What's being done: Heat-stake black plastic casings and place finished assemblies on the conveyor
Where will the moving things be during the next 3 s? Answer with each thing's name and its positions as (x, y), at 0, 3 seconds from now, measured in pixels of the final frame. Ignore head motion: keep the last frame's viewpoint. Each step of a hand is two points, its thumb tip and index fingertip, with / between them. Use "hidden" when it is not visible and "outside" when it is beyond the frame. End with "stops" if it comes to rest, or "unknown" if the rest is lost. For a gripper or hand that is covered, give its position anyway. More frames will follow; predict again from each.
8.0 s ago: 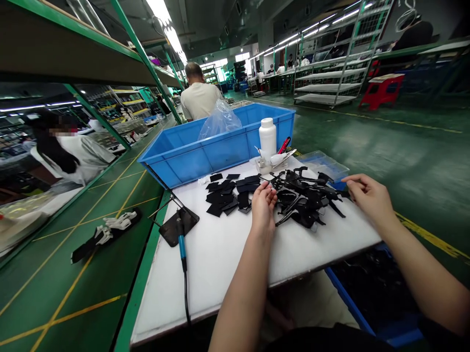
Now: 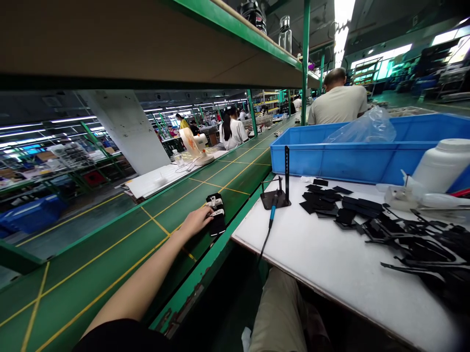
black plastic casing with white seats: (216, 214) (237, 232)

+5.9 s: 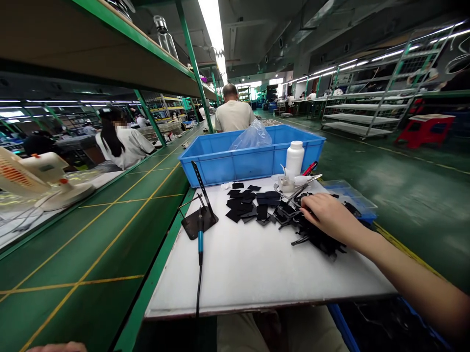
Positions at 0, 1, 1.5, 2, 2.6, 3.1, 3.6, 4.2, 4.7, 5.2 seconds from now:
black plastic casing with white seats: hidden hidden hidden hidden outside (153, 349) (158, 340) (161, 342) (175, 339) (139, 321)
thin black plastic frame piece: hidden (268, 249) (268, 249) (264, 264) (251, 260) (187, 305) (185, 305) (192, 302) (198, 299) hidden
right hand: (303, 208)/(305, 213) (295, 253)/(284, 240) (292, 251)/(285, 239) (298, 261)/(276, 248) (278, 274)/(273, 273) (211, 314)/(206, 319) (208, 318)/(198, 322) (189, 307)/(181, 278) (169, 265)/(185, 262) (192, 317)/(187, 306)

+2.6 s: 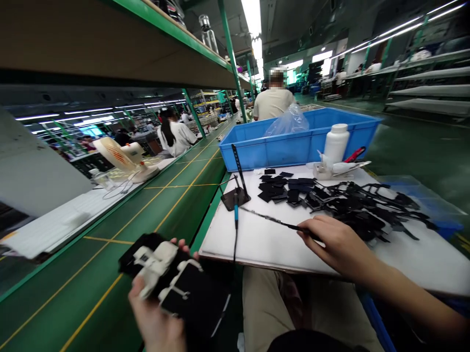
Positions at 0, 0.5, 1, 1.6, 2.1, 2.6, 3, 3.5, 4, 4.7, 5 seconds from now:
black plastic casing with white seats: (175, 282) (209, 259) (211, 257) (215, 254) (224, 253) (202, 239) (202, 240) (158, 257) (189, 242) (217, 229) (217, 229)
thin black plastic frame piece: (279, 222) (230, 240) (228, 240) (233, 237) (238, 234) hidden hidden hidden hidden hidden hidden
blue-handled soldering iron: (236, 210) (236, 210) (236, 210) (236, 210) (236, 210) (236, 210) (236, 210) (236, 210) (235, 212) (262, 203) (269, 209)
left hand: (142, 274)/(168, 245) (188, 253)/(195, 242) (189, 255)/(192, 241) (192, 242)/(215, 228) (211, 242)/(229, 232) (176, 227)/(204, 214) (179, 224)/(205, 215) unknown
right hand: (303, 235)/(298, 235) (246, 249)/(243, 250) (244, 251)/(237, 251) (233, 235)/(226, 220) (220, 207)/(229, 211) (234, 244)/(229, 241) (223, 246)/(229, 252) (183, 244)/(191, 251) (240, 207)/(233, 209) (253, 205)/(248, 199) (256, 207)/(255, 204)

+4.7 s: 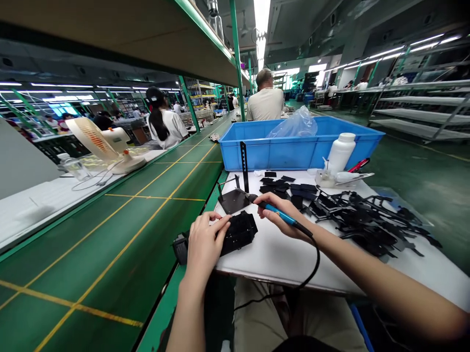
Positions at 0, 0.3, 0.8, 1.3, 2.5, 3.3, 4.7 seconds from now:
blue-handled soldering iron: (273, 210) (280, 217) (295, 208) (287, 211) (283, 211) (285, 210) (279, 233)
left hand: (225, 223)/(230, 218) (225, 227)/(232, 219) (229, 226)/(235, 221) (231, 227)/(236, 222) (230, 229)/(235, 223) (231, 229)/(236, 224) (189, 217)/(192, 208)
right hand: (263, 212)/(257, 205) (266, 214)/(264, 211) (282, 204)/(290, 206) (272, 210)/(281, 211) (272, 210)/(280, 212) (272, 209)/(281, 212) (259, 229)/(257, 233)

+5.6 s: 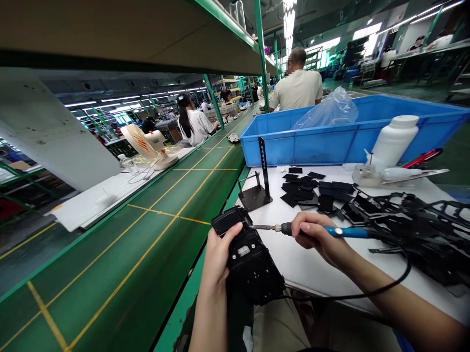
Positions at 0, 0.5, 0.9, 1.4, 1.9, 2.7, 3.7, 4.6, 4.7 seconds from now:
black plastic casing with white seats: (248, 256) (248, 258) (248, 260) (249, 263) (251, 265) (257, 267) (256, 270) (222, 217) (252, 210)
blue-handled soldering iron: (319, 231) (317, 228) (318, 227) (318, 225) (325, 222) (322, 226) (321, 227) (247, 213) hidden
left hand: (241, 222)/(237, 211) (244, 226)/(238, 211) (244, 227)/(237, 210) (245, 229)/(240, 211) (246, 228)/(243, 221) (253, 229)/(249, 223) (253, 230)/(250, 224) (232, 215)/(224, 185) (256, 218)/(264, 189)
right hand: (297, 225)/(296, 238) (299, 224)/(300, 236) (301, 221)/(301, 233) (301, 220)/(302, 231) (307, 215)/(309, 227) (304, 219)/(305, 229) (304, 219)/(304, 229) (251, 209)/(248, 203) (268, 206)/(266, 200)

